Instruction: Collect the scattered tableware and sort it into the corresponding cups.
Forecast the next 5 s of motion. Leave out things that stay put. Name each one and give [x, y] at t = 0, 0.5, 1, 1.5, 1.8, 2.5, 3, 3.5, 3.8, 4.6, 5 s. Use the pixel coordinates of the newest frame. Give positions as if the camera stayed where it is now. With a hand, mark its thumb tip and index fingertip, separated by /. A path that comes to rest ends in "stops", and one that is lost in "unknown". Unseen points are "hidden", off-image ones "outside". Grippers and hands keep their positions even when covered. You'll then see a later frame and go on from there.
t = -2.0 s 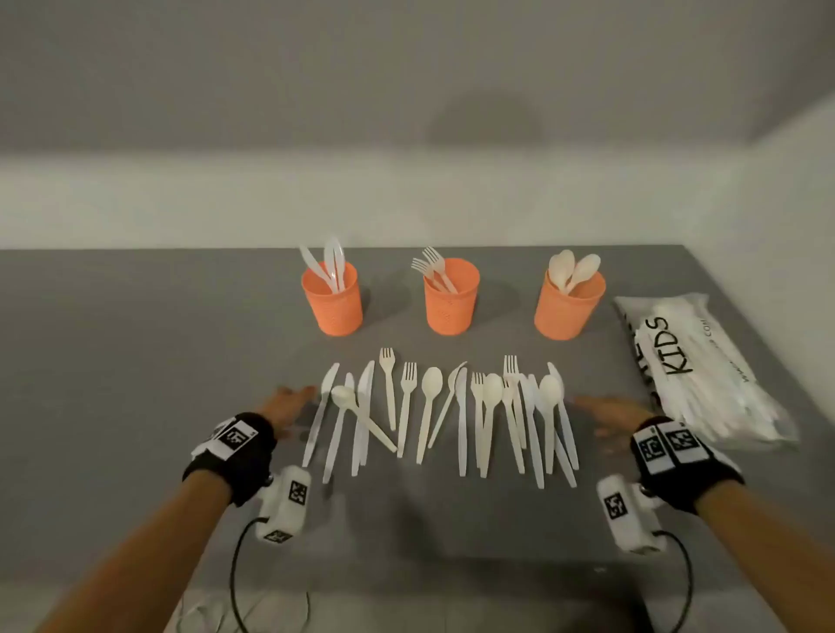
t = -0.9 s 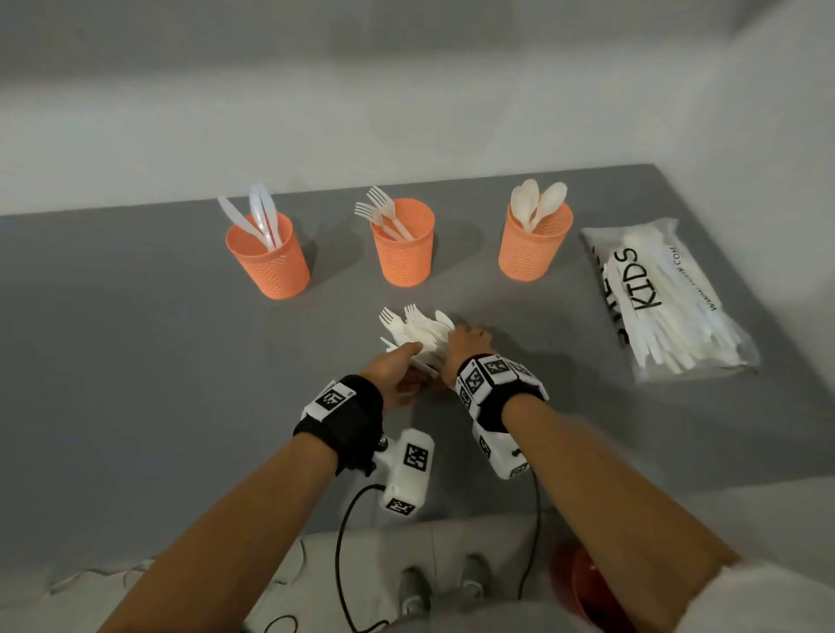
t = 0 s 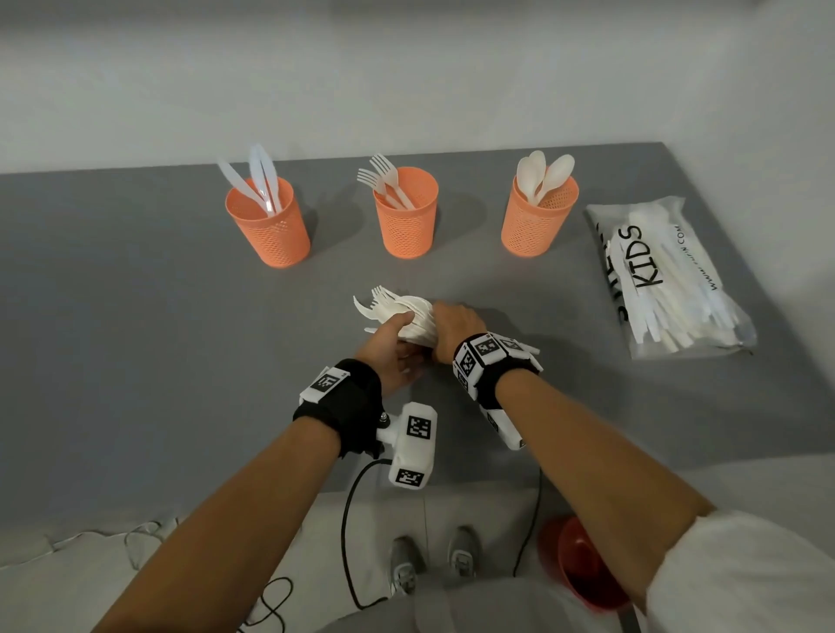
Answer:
bunch of white plastic cutlery: [412, 321] [415, 315] [482, 206] [465, 191] [443, 187] [402, 198] [399, 206] [388, 214] [403, 212] [419, 221] [429, 220]
bunch of white plastic knives: hidden hidden hidden hidden hidden hidden hidden hidden hidden [365, 183] [366, 200]
left hand: [415, 315]/[424, 340] [416, 307]/[436, 323] [416, 292]/[445, 316] [432, 256]/[465, 260] [420, 229]/[450, 239] [390, 210]/[420, 233] [376, 227]/[405, 247] [411, 257]/[403, 269] [366, 202]/[364, 221] [402, 200]/[392, 211] [373, 192]/[380, 200]
right hand: [439, 345]/[438, 319] [437, 338]/[437, 312] [451, 236]/[459, 213] [425, 214]/[452, 179] [403, 192]/[432, 161] [369, 205]/[383, 179] [360, 215]/[373, 210] [350, 228]/[346, 229] [367, 229]/[371, 219] [384, 239]/[384, 234] [395, 227]/[389, 227]

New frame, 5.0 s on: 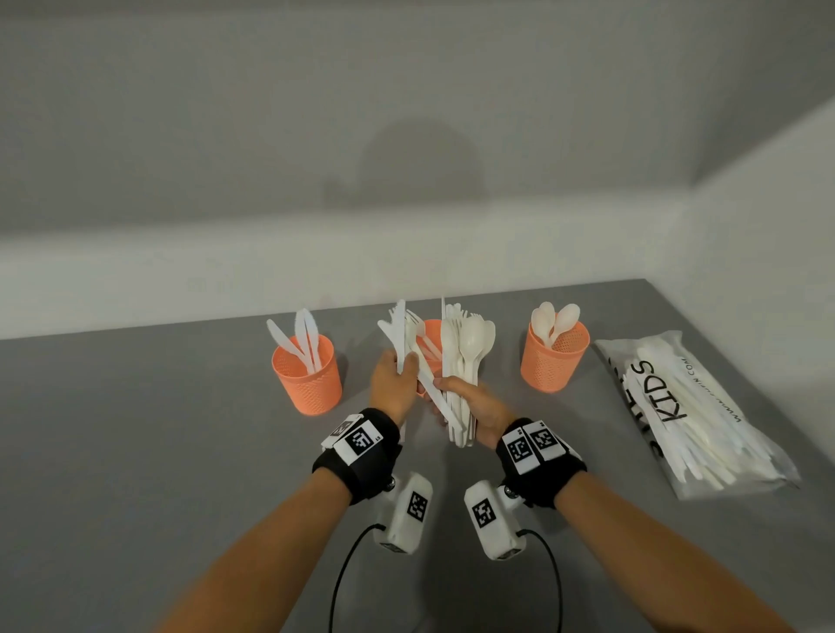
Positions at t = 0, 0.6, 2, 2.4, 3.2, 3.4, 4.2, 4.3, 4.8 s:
bunch of white plastic knives: [403, 358] [407, 351] [409, 348] [395, 353] [391, 360] [392, 342] [410, 333] [408, 333] [272, 275]
left hand: [410, 351]/[414, 356] [404, 330]/[409, 335] [436, 326]/[440, 352] [423, 330]/[424, 335] [391, 322]/[409, 335] [420, 314]/[417, 318] [429, 330]/[432, 338] [423, 330]/[429, 342] [285, 245]/[290, 264]
right hand: [431, 382]/[425, 380] [444, 383]/[438, 378] [437, 383]/[438, 378] [430, 391]/[433, 384] [430, 377]/[434, 377] [428, 378]/[430, 379] [440, 353]/[430, 365] [438, 352]/[429, 361] [430, 344]/[416, 345]

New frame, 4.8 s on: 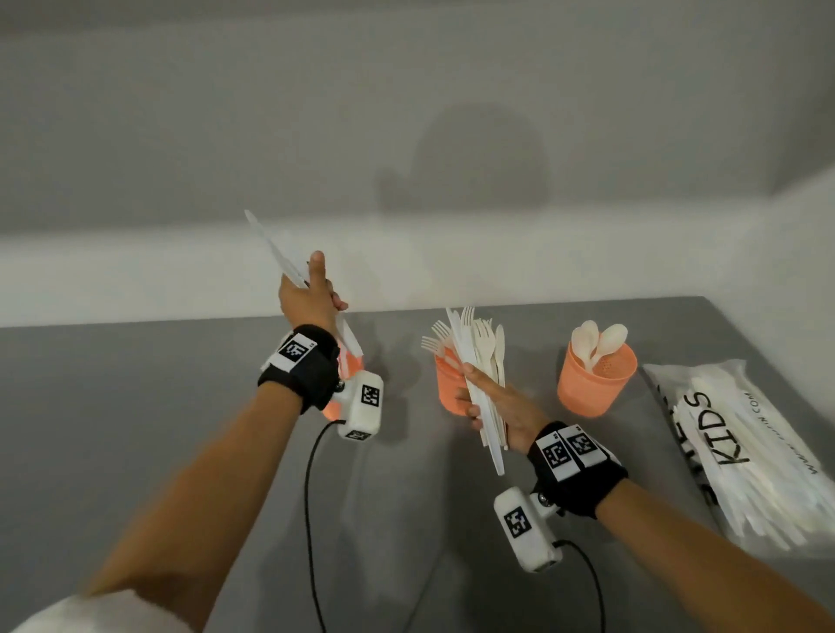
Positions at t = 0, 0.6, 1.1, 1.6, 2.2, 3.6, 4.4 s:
bunch of white plastic cutlery: [483, 384] [479, 382] [473, 383] [499, 392] [503, 399] [467, 415] [531, 411]
bunch of white plastic knives: [303, 282] [326, 329] [325, 350] stops
pair of white plastic knives: hidden hidden [461, 386] [476, 393] [367, 343] hidden hidden
left hand: [318, 251]/[322, 270] [337, 316]/[328, 325] [441, 335]/[433, 340] [470, 362]/[466, 364] [369, 302]/[376, 312] [495, 391]/[490, 389] [523, 360]/[505, 361]
right hand: [461, 360]/[446, 359] [456, 363]/[450, 373] [445, 370]/[448, 381] [475, 378]/[468, 398] [471, 393]/[480, 403] [433, 435]/[440, 450] [502, 417]/[503, 420]

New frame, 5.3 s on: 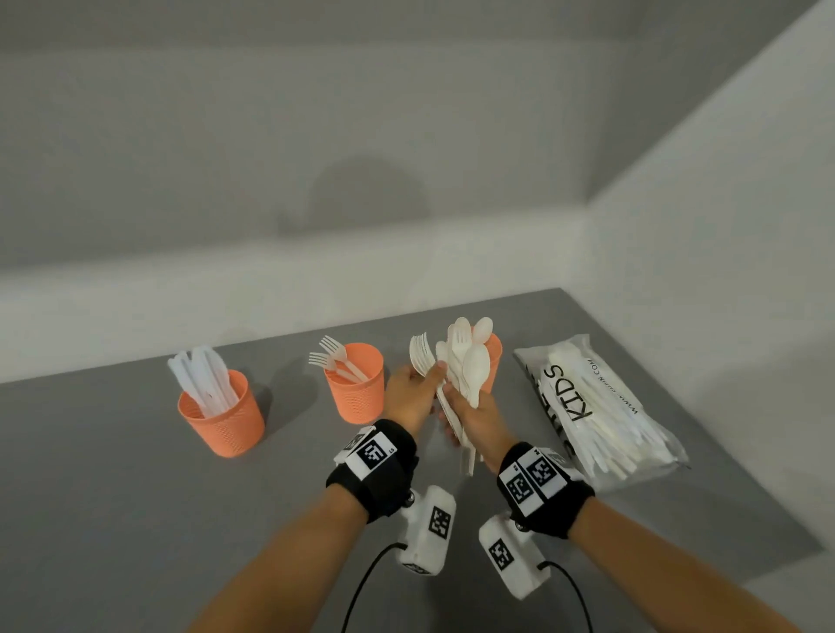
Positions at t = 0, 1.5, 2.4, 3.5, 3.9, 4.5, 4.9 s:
bunch of white plastic cutlery: [462, 392] [469, 389] [436, 398] [446, 376] [464, 371] [451, 377] [467, 321]
bunch of white plastic forks: [436, 385] [425, 378] [406, 369] [395, 371] [401, 369] [399, 364] [401, 332]
left hand: [441, 358]/[448, 374] [434, 357]/[445, 371] [424, 364]/[411, 355] [403, 332]/[420, 365] [431, 335]/[422, 348] [439, 328]/[428, 345] [422, 289]/[424, 310]
right hand: [445, 381]/[437, 388] [445, 379]/[444, 389] [407, 412]/[407, 413] [429, 349]/[415, 374] [447, 349]/[438, 369] [423, 383]/[436, 395] [434, 317]/[454, 329]

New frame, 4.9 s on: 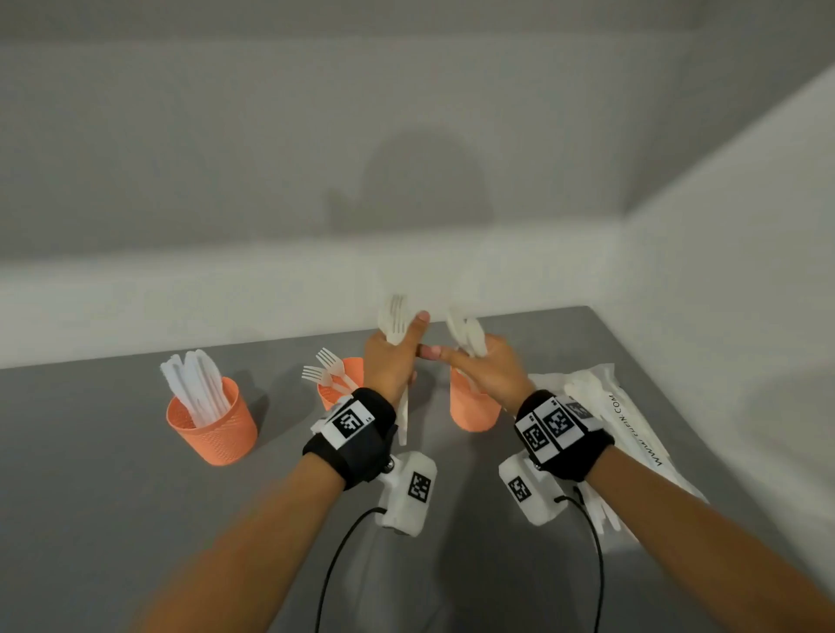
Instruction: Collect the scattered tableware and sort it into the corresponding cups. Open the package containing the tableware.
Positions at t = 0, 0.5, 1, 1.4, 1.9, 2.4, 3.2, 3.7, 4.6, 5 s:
bunch of white plastic cutlery: [472, 347] [490, 325] [469, 364] stops
bunch of white plastic forks: [398, 355] [327, 326] [353, 369] stops
left hand: [423, 310]/[425, 333] [350, 292]/[343, 313] [369, 350]/[357, 331] [342, 340]/[334, 322] unknown
right hand: [434, 342]/[456, 357] [467, 303]/[478, 326] [466, 339]/[469, 321] [462, 326]/[470, 308] unknown

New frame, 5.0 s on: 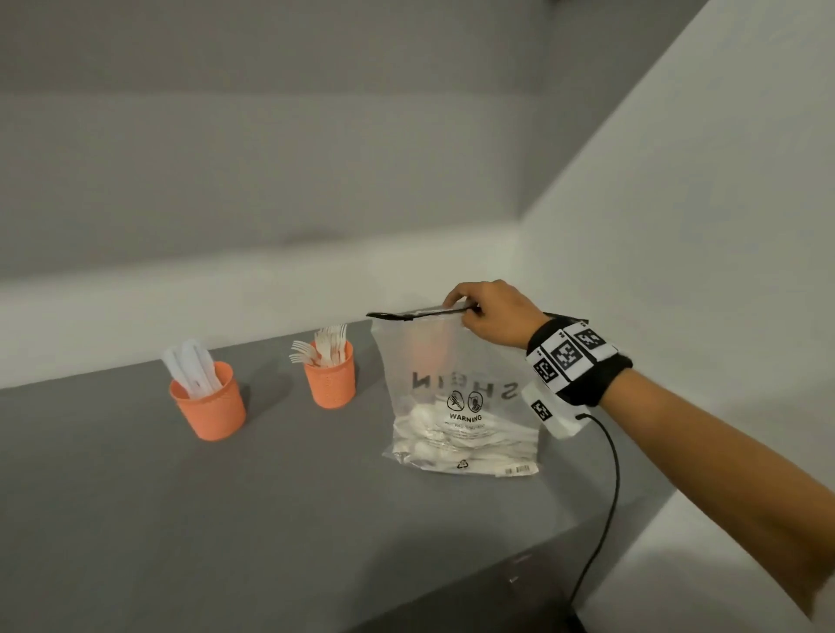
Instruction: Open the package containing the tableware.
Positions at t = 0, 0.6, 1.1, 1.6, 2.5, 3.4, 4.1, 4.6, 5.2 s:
clear zip bag of plastic cutlery: hidden [468, 398] [473, 393] [467, 393] [478, 410] [473, 432] [472, 450] [486, 425] [494, 418]

